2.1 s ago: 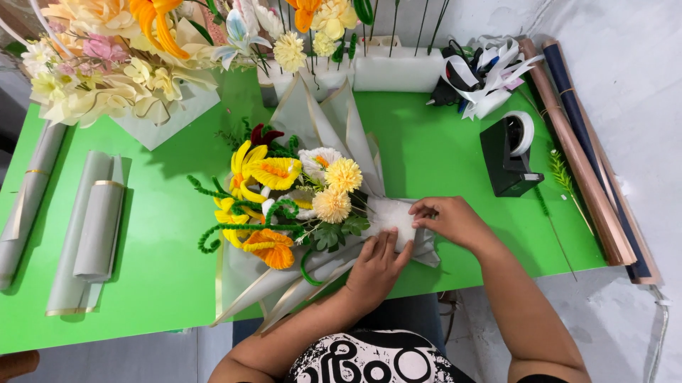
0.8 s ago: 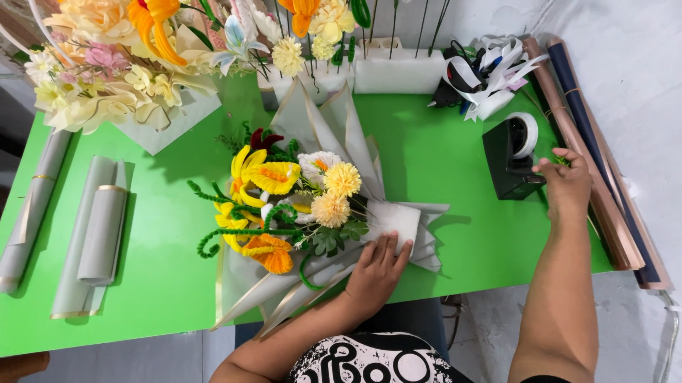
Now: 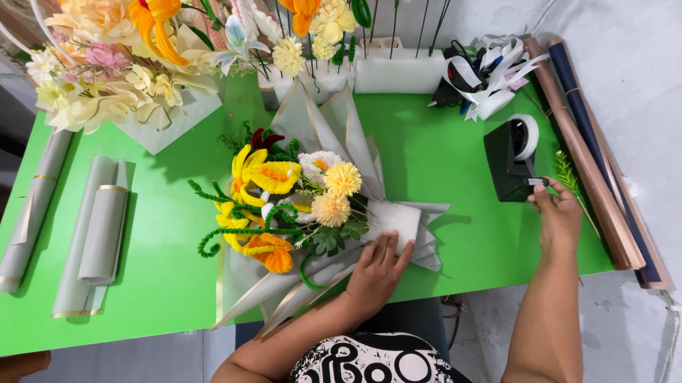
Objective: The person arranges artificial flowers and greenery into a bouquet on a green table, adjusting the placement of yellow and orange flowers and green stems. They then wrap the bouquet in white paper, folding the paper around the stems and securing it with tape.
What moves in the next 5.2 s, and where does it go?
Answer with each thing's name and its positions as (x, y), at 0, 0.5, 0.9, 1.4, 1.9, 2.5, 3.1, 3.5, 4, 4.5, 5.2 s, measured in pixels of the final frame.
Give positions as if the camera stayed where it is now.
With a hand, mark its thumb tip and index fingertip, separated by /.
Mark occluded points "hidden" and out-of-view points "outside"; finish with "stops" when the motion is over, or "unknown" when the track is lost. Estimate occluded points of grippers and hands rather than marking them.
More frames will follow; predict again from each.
strip of clear tape: (536, 191) (536, 191) (538, 189) (536, 202) (439, 215) (408, 231) (410, 223) (412, 222) hidden hidden hidden
right hand: (537, 186)/(547, 179) (532, 188)/(544, 177) (534, 188)/(544, 177) (538, 196)/(534, 199) (451, 222)/(443, 218) (410, 233)/(409, 225) (410, 226)/(413, 216) (411, 226)/(416, 212) (415, 211)/(433, 192) (412, 243)/(425, 218) (429, 215)/(439, 199)

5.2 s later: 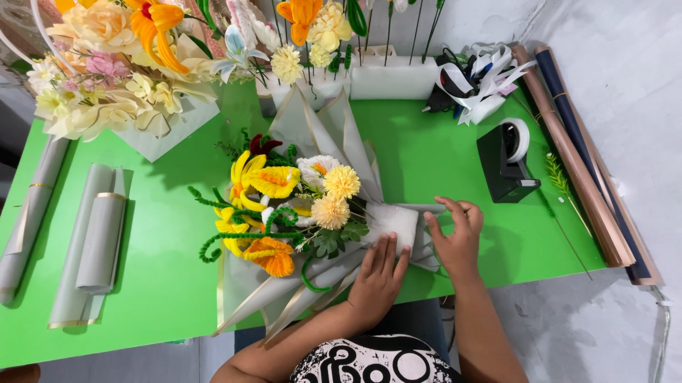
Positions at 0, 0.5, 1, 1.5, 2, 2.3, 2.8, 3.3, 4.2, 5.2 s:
flower bouquet in white wrapping paper: (310, 211) (311, 211) (306, 211) (336, 219) (340, 197) (340, 196) (344, 196) (346, 195) (347, 194) (346, 200)
left hand: (400, 269)/(410, 252) (393, 304)/(397, 301) (308, 324)/(335, 322) (274, 320)/(271, 316) (248, 282)/(233, 263) (243, 277)/(240, 272) (211, 210)/(207, 222) (252, 201)/(239, 212) (252, 186)/(248, 182) (255, 197)/(242, 191)
right hand: (427, 216)/(436, 201) (398, 272)/(406, 202) (380, 263)/(370, 202) (399, 291)/(399, 230) (377, 277)/(395, 219) (371, 281)/(399, 219) (376, 282)/(399, 218) (379, 282)/(399, 220) (381, 281)/(398, 218) (385, 284)/(397, 222)

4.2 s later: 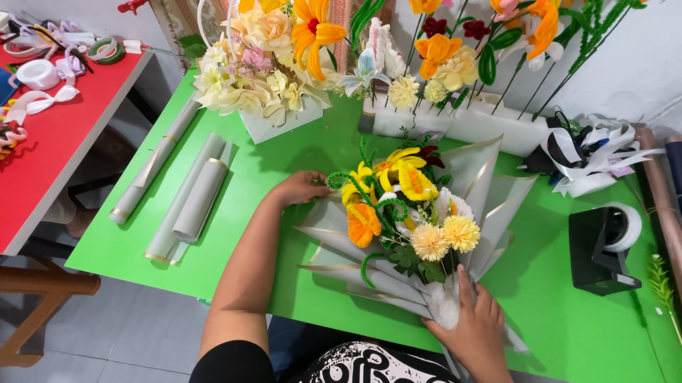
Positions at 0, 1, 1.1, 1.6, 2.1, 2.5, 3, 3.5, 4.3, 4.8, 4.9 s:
flower bouquet in white wrapping paper: (417, 227) (414, 232) (415, 234) (416, 236) (413, 238) (412, 238) (419, 237) (406, 238) (418, 240) stops
left hand: (331, 191)/(327, 186) (331, 202)/(319, 192) (324, 200)/(319, 189) (402, 136)/(405, 136) (423, 167)/(430, 156) (421, 161)/(418, 158) (427, 171)/(445, 150) (262, 274)/(265, 256) (303, 232)/(311, 219) (317, 225)/(318, 213) (315, 224)/(318, 210)
right hand: (424, 323)/(462, 267) (427, 328)/(460, 270) (432, 330)/(462, 271) (435, 335)/(463, 274) (436, 336)/(462, 276) (437, 335)/(462, 275) (434, 337)/(466, 276) (430, 337)/(468, 275) (437, 335)/(467, 276) stops

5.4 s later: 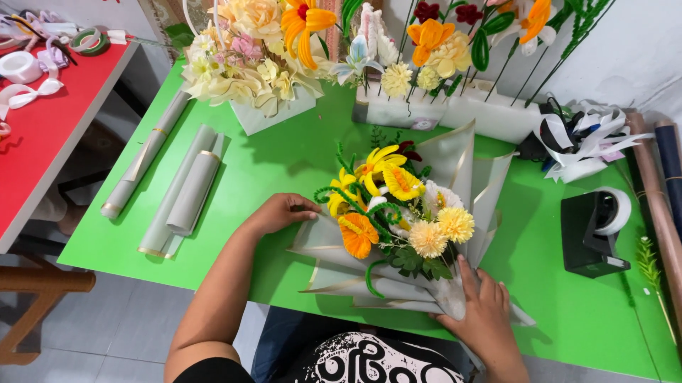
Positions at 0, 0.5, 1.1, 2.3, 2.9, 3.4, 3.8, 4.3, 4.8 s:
flower bouquet in white wrapping paper: (411, 224) (411, 225) (411, 225) (409, 224) (424, 214) (414, 215) (417, 221) (389, 225) (386, 216)
left hand: (315, 216)/(321, 210) (318, 214)/(318, 212) (319, 226)/(322, 215) (290, 299)/(282, 305) (357, 310)/(368, 282) (380, 312)/(383, 280) (377, 303)/(382, 276) (322, 272)/(320, 238) (335, 292)/(305, 221)
right hand: (431, 318)/(461, 258) (433, 318)/(460, 259) (433, 317)/(460, 258) (430, 318)/(462, 257) (405, 301)/(464, 251) (410, 308)/(450, 261) (412, 312)/(446, 266) (365, 359)/(362, 289) (415, 330)/(389, 303)

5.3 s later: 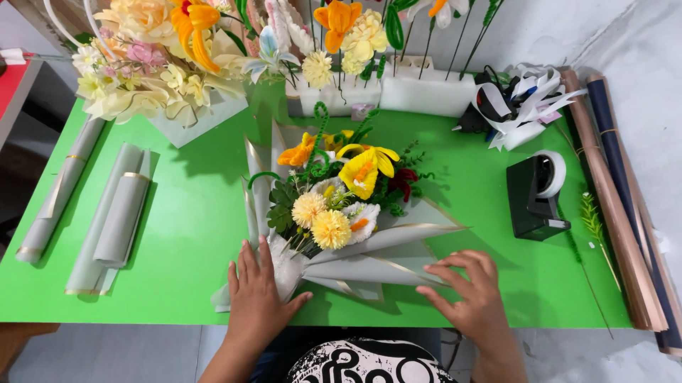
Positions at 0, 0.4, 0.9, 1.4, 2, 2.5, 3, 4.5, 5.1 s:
left hand: (311, 295)/(262, 239) (304, 287)/(275, 241) (303, 289)/(278, 242) (302, 289)/(281, 244) (303, 288)/(283, 244) (302, 289)/(283, 244) (301, 289)/(282, 244) (422, 184)/(411, 170) (424, 181)/(422, 176)
right hand: (419, 290)/(428, 267) (382, 282)/(368, 263) (487, 261)/(487, 241) (439, 250)/(429, 226) (450, 193)/(447, 187) (433, 203)/(438, 191) (430, 182)/(425, 171) (426, 174)/(427, 167) (425, 175)/(423, 168)

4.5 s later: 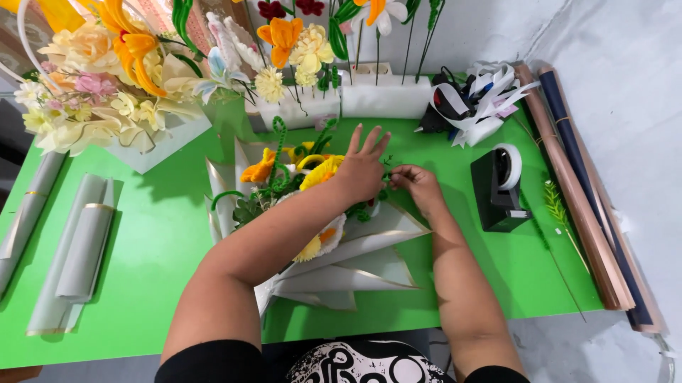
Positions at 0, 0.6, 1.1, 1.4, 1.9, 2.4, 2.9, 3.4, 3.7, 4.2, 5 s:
left hand: (384, 187)/(373, 174) (386, 184)/(384, 179) stops

